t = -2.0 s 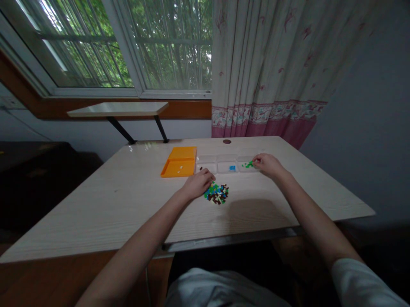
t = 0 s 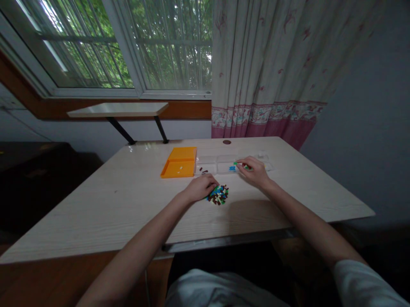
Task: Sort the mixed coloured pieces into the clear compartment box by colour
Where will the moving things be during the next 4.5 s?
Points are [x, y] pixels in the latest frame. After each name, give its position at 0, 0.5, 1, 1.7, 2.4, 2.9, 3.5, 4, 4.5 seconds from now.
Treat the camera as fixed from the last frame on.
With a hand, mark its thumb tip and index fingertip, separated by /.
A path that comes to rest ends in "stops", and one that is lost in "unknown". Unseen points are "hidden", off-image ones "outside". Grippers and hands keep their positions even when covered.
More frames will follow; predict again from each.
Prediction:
small green piece: [236, 163] [247, 157] hidden hidden hidden hidden hidden hidden hidden
small green piece: hidden hidden hidden [221, 181] [235, 165] [237, 164] [252, 163] hidden hidden
left hand: [216, 185]/[219, 187] [217, 187]/[218, 188] [217, 182]/[218, 183] [220, 184]/[219, 183] [213, 179]/[215, 179] [210, 185]/[215, 185] [214, 186]/[213, 187] [216, 177]/[216, 180] [219, 179]/[218, 184]
right hand: [239, 166]/[236, 164] [249, 159]/[248, 158] [248, 165]/[246, 165] [223, 184]/[223, 182] [238, 168]/[235, 166] [241, 166]/[238, 164] [255, 163]/[253, 163] [245, 166]/[242, 166] [223, 183]/[221, 181]

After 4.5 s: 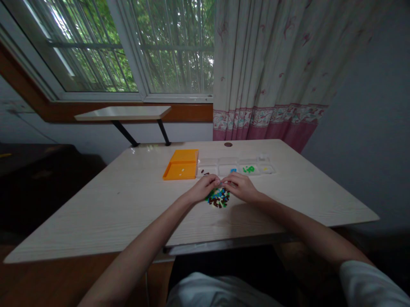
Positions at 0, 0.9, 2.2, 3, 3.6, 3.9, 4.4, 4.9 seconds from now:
small blue piece: [221, 182] [234, 170] hidden hidden hidden hidden hidden hidden
small yellow piece: hidden hidden [220, 180] [220, 183] [230, 174] [232, 172] [238, 167] [270, 168]
left hand: [220, 181]/[219, 187] [209, 185]/[214, 186] [219, 181]/[219, 181] [221, 185]/[219, 184] [208, 184]/[211, 185] [205, 188]/[214, 191] [208, 187]/[213, 189] [207, 186]/[208, 186]
right hand: [224, 185]/[222, 183] [236, 170]/[234, 170] [223, 184]/[223, 183] [223, 186]/[222, 184] [233, 176]/[231, 176] [234, 175]/[232, 174] [241, 170]/[238, 169] [273, 168]/[273, 168]

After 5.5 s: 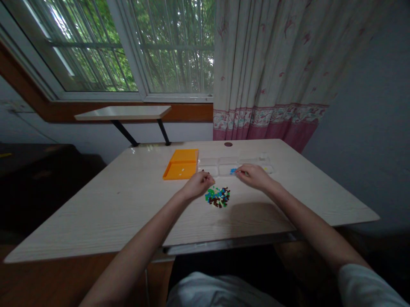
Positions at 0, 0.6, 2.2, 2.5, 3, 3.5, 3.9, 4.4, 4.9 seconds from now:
small green piece: hidden hidden hidden hidden [221, 183] [231, 174] [233, 173] [257, 165] [256, 165]
left hand: [213, 182]/[212, 184] [223, 181]/[219, 185] [212, 186]/[212, 187] [218, 182]/[216, 182] [222, 186]/[220, 184] [209, 183]/[210, 185] [209, 187]/[213, 189] [206, 186]/[213, 189] [204, 186]/[210, 189]
right hand: [239, 173]/[236, 173] [224, 184]/[223, 183] unknown

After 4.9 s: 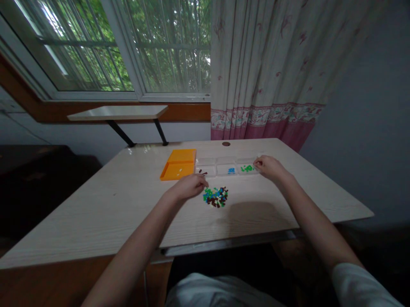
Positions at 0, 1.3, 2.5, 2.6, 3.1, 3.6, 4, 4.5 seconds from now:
small green piece: hidden [218, 182] [229, 174] [230, 174] [243, 162] [254, 165] hidden hidden
left hand: [201, 186]/[208, 188] [215, 184]/[215, 183] [204, 188]/[205, 189] [204, 189]/[207, 190] [203, 189]/[206, 192] [201, 188]/[204, 190] [205, 184]/[206, 185] [218, 187]/[217, 186]
right hand: [256, 165]/[254, 165] [220, 185]/[220, 183] [231, 176]/[230, 176] [232, 175]/[230, 175] [245, 164]/[244, 163] [256, 166]/[255, 167] [244, 170]/[241, 170] [221, 186]/[219, 184]

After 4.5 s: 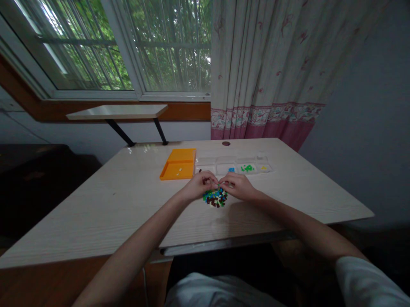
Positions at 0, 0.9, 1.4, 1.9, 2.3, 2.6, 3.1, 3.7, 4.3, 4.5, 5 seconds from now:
small green piece: [218, 182] [231, 170] [243, 164] [254, 165] hidden hidden hidden hidden hidden hidden hidden
small green piece: hidden hidden hidden hidden hidden [218, 184] [225, 174] [234, 167] [252, 164] hidden hidden
left hand: [218, 187]/[217, 186] [201, 188]/[210, 190] [205, 185]/[206, 188] [205, 186]/[206, 188] [208, 185]/[208, 187] [215, 185]/[215, 186] [211, 186]/[215, 186] [209, 186]/[212, 186] [209, 186]/[209, 187] [209, 186]/[209, 187] [213, 183]/[213, 184]
right hand: [221, 186]/[219, 184] [234, 173]/[232, 173] [246, 166]/[244, 165] [258, 166]/[255, 166] [239, 171]/[237, 172] [221, 187]/[220, 185] [228, 177]/[226, 176] [237, 169]/[234, 168] [254, 164]/[253, 164] [246, 166]/[245, 167] [223, 185]/[221, 183]

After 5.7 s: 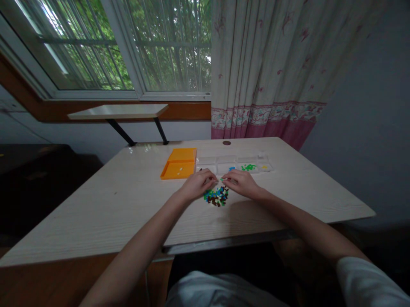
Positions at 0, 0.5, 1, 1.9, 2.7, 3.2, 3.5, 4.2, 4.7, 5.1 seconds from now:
small green piece: [221, 179] [230, 172] [245, 162] hidden hidden hidden hidden hidden hidden hidden
small green piece: hidden hidden hidden hidden [219, 178] [230, 171] [234, 165] hidden hidden hidden
small green piece: hidden hidden hidden hidden hidden hidden hidden hidden [219, 181] [227, 173]
left hand: [214, 182]/[215, 183] [209, 187]/[210, 190] [209, 189]/[210, 191] [213, 185]/[213, 187] [217, 178]/[216, 184] [210, 189]/[212, 191] [207, 191]/[211, 191] [211, 187]/[212, 190] [219, 183]/[219, 182] [208, 183]/[208, 185]
right hand: [225, 182]/[223, 180] [233, 174]/[230, 172] [247, 164]/[246, 163] [227, 181]/[224, 181] [223, 183]/[221, 181] [233, 173]/[231, 172] [237, 168]/[235, 166] [242, 166]/[240, 165] [221, 185]/[220, 184] [230, 176]/[228, 175]

